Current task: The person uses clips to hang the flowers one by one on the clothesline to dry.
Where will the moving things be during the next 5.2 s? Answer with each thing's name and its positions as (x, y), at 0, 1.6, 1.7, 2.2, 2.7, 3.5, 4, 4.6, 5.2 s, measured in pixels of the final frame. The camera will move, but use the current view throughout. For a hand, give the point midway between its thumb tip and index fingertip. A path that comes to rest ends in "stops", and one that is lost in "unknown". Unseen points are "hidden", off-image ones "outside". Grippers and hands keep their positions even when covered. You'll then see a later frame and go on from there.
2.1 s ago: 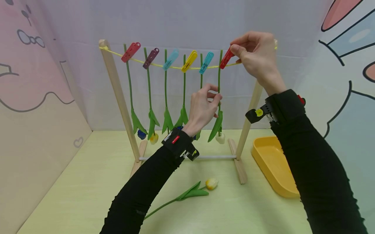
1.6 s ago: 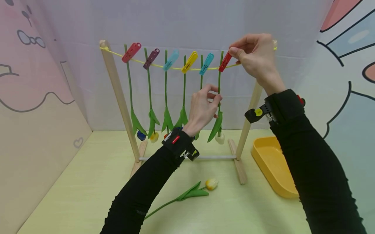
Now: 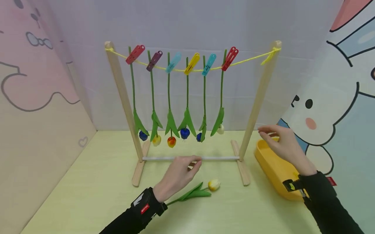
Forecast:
yellow and white tulip: (178, 200) (178, 200) (178, 200) (178, 200) (178, 200) (178, 198) (178, 198) (178, 192) (189, 187)
yellow clothespin: hidden hidden hidden hidden hidden (231, 154) (231, 150) (238, 148) (244, 147)

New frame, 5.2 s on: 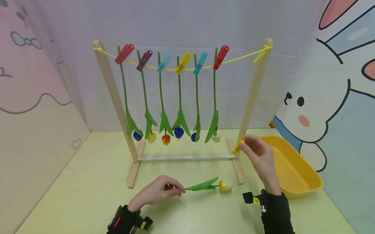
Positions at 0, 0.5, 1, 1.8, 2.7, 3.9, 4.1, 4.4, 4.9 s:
yellow and white tulip: (184, 189) (177, 171) (176, 163) (194, 155) (218, 128) (229, 99) stops
yellow clothespin: (238, 146) (241, 146) (242, 146) (242, 142) (254, 120) (254, 52) (252, 46) (250, 44) (249, 46)
left hand: (182, 193) (175, 173) (176, 164) (196, 157) (217, 131) (230, 100) (231, 97) stops
right hand: (241, 143) (244, 142) (245, 142) (246, 139) (257, 116) (259, 50) (259, 42) (255, 37) (254, 38)

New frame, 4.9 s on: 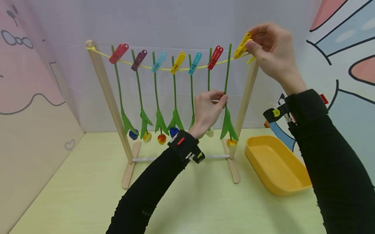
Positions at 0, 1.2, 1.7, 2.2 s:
yellow clothespin: (243, 46) (237, 51) (235, 54) (233, 56)
right hand: (247, 39) (243, 42) (240, 44) (239, 45)

